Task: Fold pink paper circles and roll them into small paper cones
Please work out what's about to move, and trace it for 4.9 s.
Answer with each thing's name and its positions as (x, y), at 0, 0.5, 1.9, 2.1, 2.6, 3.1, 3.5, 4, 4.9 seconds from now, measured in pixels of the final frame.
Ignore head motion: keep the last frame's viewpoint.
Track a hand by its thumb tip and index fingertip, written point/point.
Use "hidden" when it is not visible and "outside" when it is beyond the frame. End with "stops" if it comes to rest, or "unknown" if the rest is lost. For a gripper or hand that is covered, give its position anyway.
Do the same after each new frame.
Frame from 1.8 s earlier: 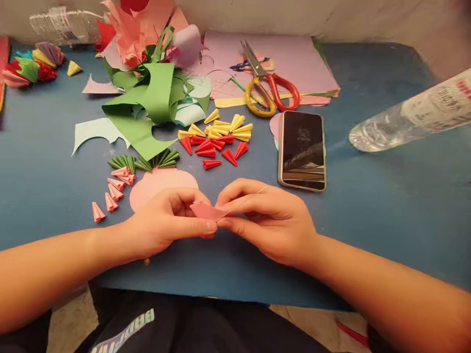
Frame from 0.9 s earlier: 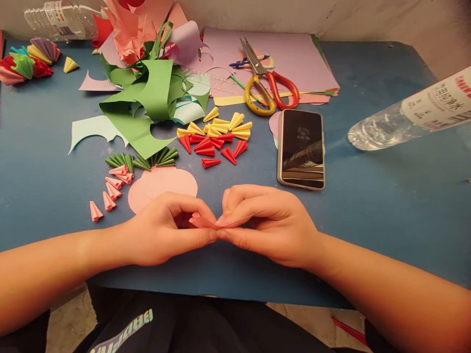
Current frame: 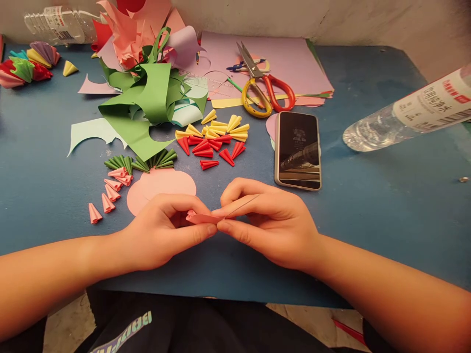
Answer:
folded pink paper piece: (202, 218) (201, 218) (203, 218) (203, 217) (204, 223) (206, 227) (200, 220) (197, 208) (187, 200)
thin metal needle: (240, 206) (237, 212) (248, 209) hidden hidden hidden hidden (228, 196) hidden
left hand: (217, 228)/(214, 234) (211, 221)/(211, 233) (214, 223)/(215, 228) (212, 221)/(211, 232) (213, 224)/(208, 237) (213, 226)/(205, 243) (208, 219)/(204, 234) (206, 211)/(197, 224) (199, 202)/(173, 217)
right hand: (219, 224)/(209, 222) (215, 221)/(209, 224) (220, 222)/(212, 228) (217, 226)/(216, 228) (216, 228)/(222, 228) (215, 233)/(230, 237) (211, 223)/(230, 229) (298, 159)/(324, 159) (273, 173)/(277, 179)

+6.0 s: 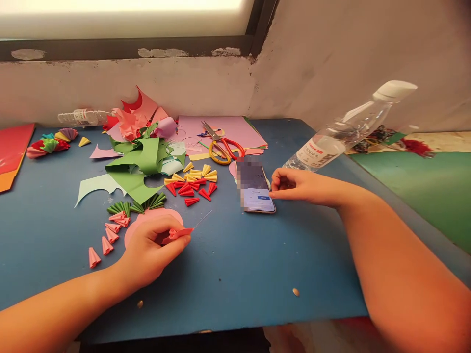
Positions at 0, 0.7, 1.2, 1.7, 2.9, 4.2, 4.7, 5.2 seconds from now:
left hand: (187, 235)/(170, 247) (188, 231)/(174, 246) (188, 231)/(174, 246) (190, 233)/(178, 245) (191, 234)/(180, 245) stops

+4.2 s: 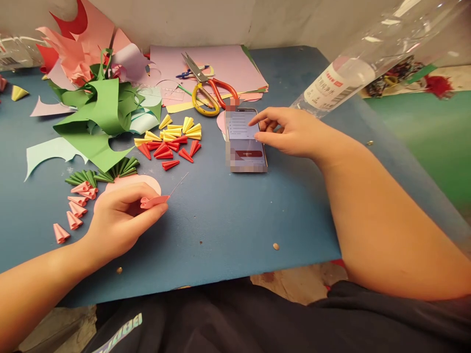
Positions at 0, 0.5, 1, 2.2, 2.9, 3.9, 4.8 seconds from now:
folded pink paper piece: (155, 201) (154, 201) (155, 201) (155, 201) (135, 188) (141, 196) (144, 196)
thin metal needle: (178, 185) (178, 184) (179, 185) (178, 184) hidden (157, 167) (156, 168)
left hand: (162, 205)/(153, 216) (163, 205)/(155, 216) (162, 204)/(153, 217) (163, 204)/(153, 216) (152, 194)/(143, 204) (157, 197)/(150, 213) (158, 199)/(150, 213)
right hand: (256, 140)/(249, 131) (255, 141)/(249, 132) (259, 136)/(256, 124) (262, 131)/(259, 121) (144, 192)/(150, 191) (145, 195)/(155, 200) (151, 195)/(157, 200)

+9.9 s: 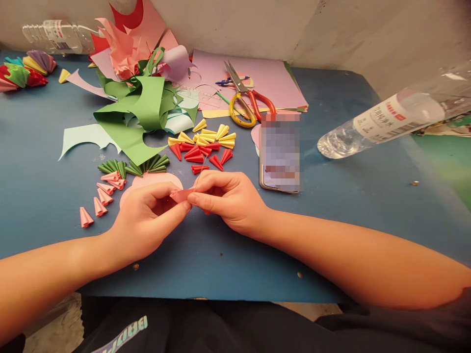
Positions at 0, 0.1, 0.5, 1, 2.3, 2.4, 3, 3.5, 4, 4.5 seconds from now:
left hand: (193, 201)/(183, 215) (192, 202)/(182, 214) (193, 201)/(186, 210) (193, 197)/(186, 207) (197, 202)/(185, 213) (197, 201)/(185, 213) (193, 202)/(184, 212) (193, 198)/(184, 208) (193, 202)/(185, 211) (194, 199)/(187, 202)
right hand: (186, 201)/(194, 202) (187, 202)/(195, 203) (187, 199)/(197, 201) (186, 196)/(199, 201) (188, 195)/(193, 197) (187, 195)/(193, 196) (187, 195)/(186, 196) (187, 192)/(185, 193) (184, 199)/(193, 200) (188, 196)/(187, 196)

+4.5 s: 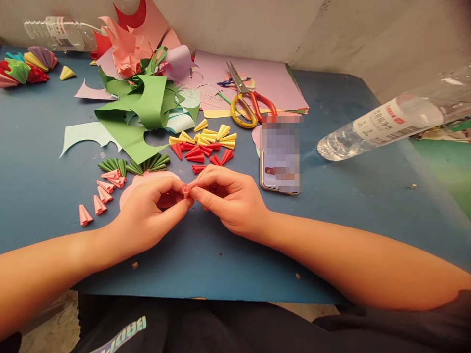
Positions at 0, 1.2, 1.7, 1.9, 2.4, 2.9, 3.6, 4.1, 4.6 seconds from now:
left hand: (195, 198)/(187, 201) (187, 200)/(179, 196) (193, 194)/(184, 188) (195, 196)/(188, 195) (195, 198)/(184, 204) (195, 201)/(182, 204) (199, 209)/(185, 201) (201, 211)/(180, 205) (198, 206)/(176, 192)
right hand: (188, 194)/(188, 195) (185, 194)/(189, 195) (188, 194)/(194, 191) (189, 198)/(195, 194) (187, 204)/(193, 196) (188, 204)/(194, 197) (190, 202)/(197, 195) (189, 205)/(194, 198) (190, 199)/(198, 196)

